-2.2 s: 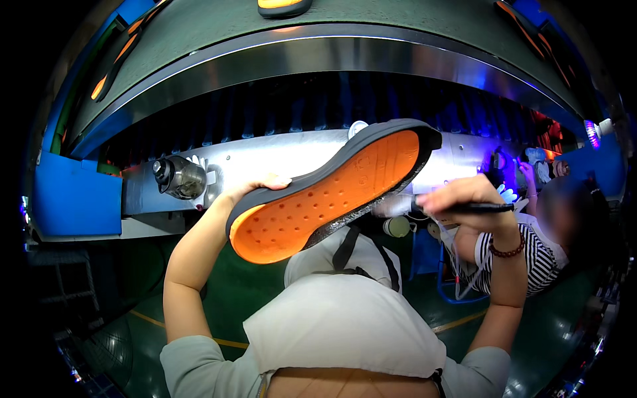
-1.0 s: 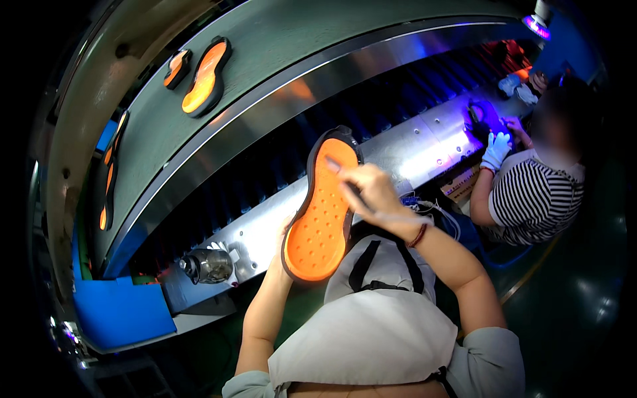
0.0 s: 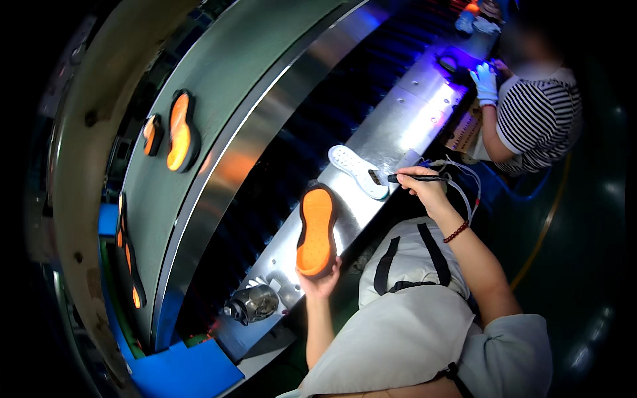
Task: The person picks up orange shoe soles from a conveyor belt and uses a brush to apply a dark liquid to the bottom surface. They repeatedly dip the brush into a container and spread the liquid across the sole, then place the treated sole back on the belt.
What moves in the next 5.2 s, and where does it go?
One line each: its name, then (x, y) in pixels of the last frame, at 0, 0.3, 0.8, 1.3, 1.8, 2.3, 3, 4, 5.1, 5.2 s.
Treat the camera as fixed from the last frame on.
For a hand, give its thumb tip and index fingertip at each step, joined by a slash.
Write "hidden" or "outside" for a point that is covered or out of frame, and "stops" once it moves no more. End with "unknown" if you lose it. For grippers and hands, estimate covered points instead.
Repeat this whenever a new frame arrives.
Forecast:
orange shoe sole with black rim: (317, 231) (323, 169) hidden hidden hidden hidden hidden (210, 8) stops
orange shoe sole with black rim: outside outside outside outside outside outside (306, 172) (346, 275) (378, 238) (368, 236)
black-handled brush with feed tube: (406, 178) (426, 175) (418, 143) (430, 144) (455, 145) (437, 158) (452, 199) (429, 181) (354, 175) (373, 228)
left hand: (299, 258)/(319, 245) (267, 221)/(307, 201) (231, 37)/(257, 24) outside outside (346, 36)/(334, 24) (336, 242)/(281, 223) (299, 293)/(327, 255) (312, 247)/(335, 196) (310, 251)/(324, 203)
right hand: (399, 177)/(397, 173) (420, 173)/(417, 170) (413, 142)/(410, 142) (427, 145)/(423, 143) (452, 146)/(446, 146) (435, 159)/(430, 157) (449, 199)/(442, 196) (429, 184)/(420, 176) (350, 198)/(338, 193) (365, 229)/(355, 227)

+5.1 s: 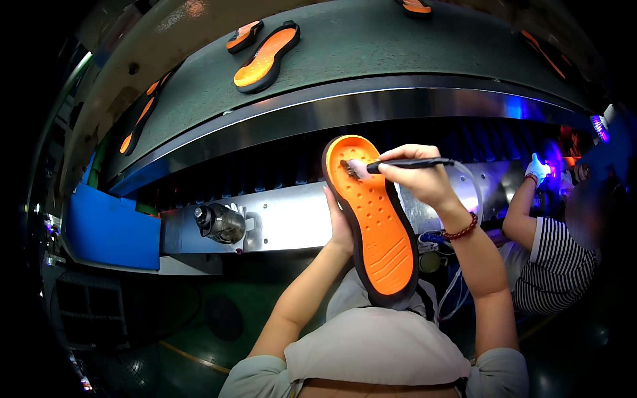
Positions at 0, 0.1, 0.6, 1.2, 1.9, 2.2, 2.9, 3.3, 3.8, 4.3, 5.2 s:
orange shoe sole with black rim: (372, 219) (366, 212) (376, 218) (348, 193) (326, 173) (322, 161) (351, 128) (364, 137) (407, 198) (389, 223) (375, 202)
black-handled brush with feed tube: (396, 165) (376, 207) (406, 179) (413, 212) (431, 234) (434, 223) (397, 243) (407, 233) (435, 231) (449, 231) (415, 172)
left hand: (322, 188)/(367, 174) (319, 189)/(356, 172) (318, 187)/(361, 168) (281, 180)/(325, 151) (261, 163)/(296, 131) (252, 149)/(291, 116) (305, 179)/(334, 159) (303, 173)/(332, 159) (359, 182)/(389, 191) (346, 201)/(366, 209) (334, 182)/(380, 176)
right hand: (381, 175)/(376, 167) (371, 204)/(367, 195) (391, 183)/(383, 174) (405, 219)/(398, 210) (428, 246)/(422, 233) (440, 231)/(432, 219) (399, 255)/(391, 241) (406, 249)/(399, 235) (429, 249)/(416, 239) (447, 242)/(435, 238) (410, 176)/(407, 166)

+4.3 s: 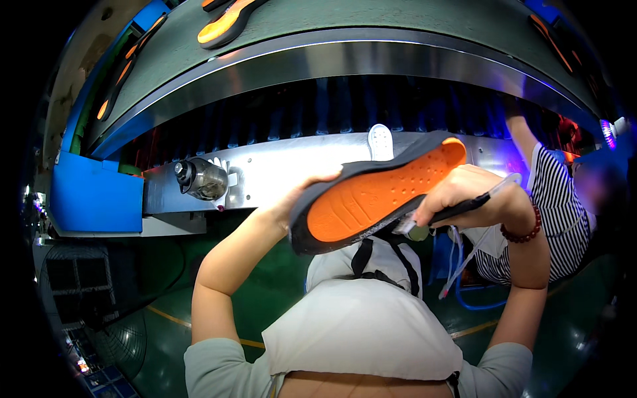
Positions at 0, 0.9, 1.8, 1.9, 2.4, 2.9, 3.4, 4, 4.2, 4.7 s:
orange shoe sole with black rim: (378, 194) (365, 167) (373, 160) (363, 160) (328, 123) (327, 105) (399, 118) (386, 192) (384, 198) (368, 190)
black-handled brush with feed tube: (443, 214) (413, 142) (407, 163) (417, 193) (415, 216) (430, 195) (423, 206) (440, 235) (435, 233) (452, 200)
left hand: (334, 166)/(355, 175) (322, 141)/(373, 139) (313, 146)/(369, 134) (301, 146)/(363, 130) (262, 128)/(317, 94) (257, 107)/(312, 77) (328, 153)/(366, 143) (352, 177)/(366, 192) (353, 185)/(363, 195) (293, 184)/(314, 187)
right hand: (438, 225)/(426, 219) (407, 145)/(405, 134) (396, 171)/(392, 159) (408, 200)/(401, 189) (408, 227)/(406, 215) (431, 206)/(428, 191) (419, 225)/(413, 209) (429, 248)/(416, 240) (428, 244)/(416, 239) (451, 214)/(445, 202)

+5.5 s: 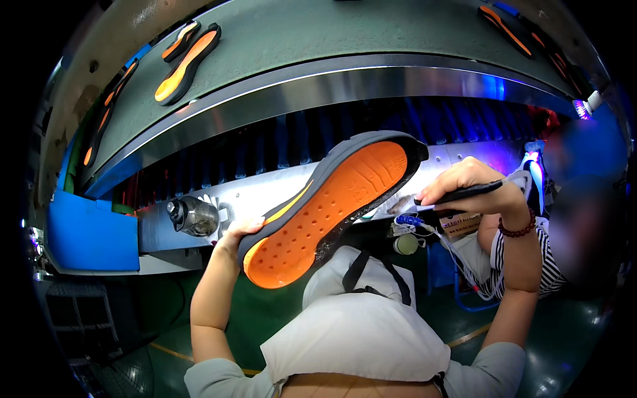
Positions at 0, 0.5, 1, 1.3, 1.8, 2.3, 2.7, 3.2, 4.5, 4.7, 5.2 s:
orange shoe sole with black rim: (330, 207) (350, 205) (373, 89) (368, 16) stops
orange shoe sole with black rim: (506, 31) (506, 31) (506, 31) (506, 31) (506, 31) (506, 31) (506, 31) (506, 31) (415, 60) (373, 76) (283, 177)
black-handled brush with feed tube: (443, 198) (412, 166) (471, 221) (440, 223) (386, 215) (390, 223) (412, 190) (449, 213) (412, 215) (404, 216) (409, 226)
left hand: (254, 215)/(279, 214) (305, 208)/(331, 207) (321, 85)/(356, 83) (387, 44)/(408, 64) (287, 73)/(273, 62) (291, 74)/(280, 56) (430, 57)/(433, 30) (501, 52)/(489, 31) (266, 111)/(304, 86) (295, 130)/(315, 118) (232, 233)/(271, 199)
right hand: (437, 211)/(425, 200) (405, 167)/(403, 165) (480, 227)/(479, 217) (447, 224)/(446, 216) (388, 214)/(385, 209) (394, 222)/(390, 217) (411, 186)/(405, 183) (450, 212)/(446, 208) (415, 214)/(412, 210) (406, 216)/(402, 210) (410, 226)/(411, 219)

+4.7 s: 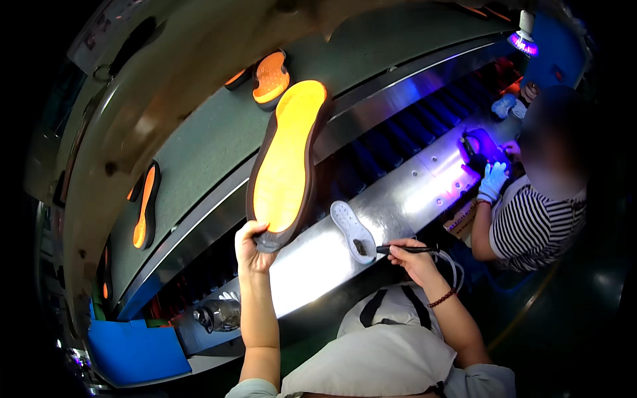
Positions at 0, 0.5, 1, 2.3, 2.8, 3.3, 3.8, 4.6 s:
orange shoe sole with black rim: (288, 164) (242, 297) (283, 315) (285, 334) (278, 327) (281, 313) (276, 365) (275, 347)
black-handled brush with feed tube: (392, 249) (397, 259) (336, 253) (331, 279) (358, 308) (377, 286) (368, 291) (358, 322)
left hand: (261, 225)/(274, 206) (247, 323)/(267, 286) (263, 279)/(295, 249) (261, 292)/(287, 256) (238, 292)/(251, 257) (222, 296)/(233, 260) (270, 329)/(287, 277) (267, 307)/(283, 272)
right hand: (393, 249)/(389, 244) (398, 258)/(396, 252) (336, 254)/(329, 246) (330, 284)/(325, 278) (362, 311)/(353, 308) (377, 295)/(368, 291) (375, 292)/(368, 284) (359, 321)/(353, 318)

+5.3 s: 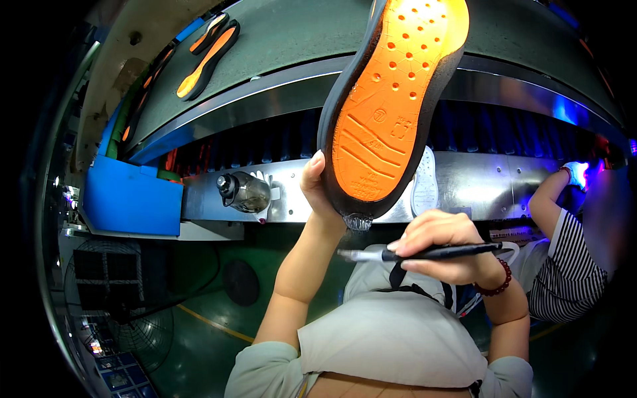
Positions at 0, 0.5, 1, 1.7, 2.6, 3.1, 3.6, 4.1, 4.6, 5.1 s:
orange shoe sole with black rim: (392, 107) (426, 142) (416, 186) (364, 171) (382, 175) (398, 175) (382, 147) (354, 134) (354, 114) (425, 117)
black-handled brush with feed tube: (418, 254) (441, 216) (466, 206) (488, 226) (430, 229) (441, 195) (449, 175) (465, 202) (454, 194) (449, 209)
left hand: (314, 161)/(348, 136) (359, 148)/(389, 143) (377, 172)/(394, 175) (308, 164)/(337, 153) (338, 147)/(385, 137) (342, 142)/(395, 126) (318, 126)/(386, 99) (284, 125)/(347, 75) (302, 126)/(354, 95) (365, 149)/(408, 135)
right hand: (411, 259)/(407, 247) (433, 235)/(426, 228) (459, 218)/(450, 212) (482, 236)/(481, 219) (420, 220)/(418, 213) (432, 191)/(426, 181) (446, 188)/(441, 177) (457, 218)/(452, 205) (457, 202)/(453, 187) (446, 228)/(441, 213)

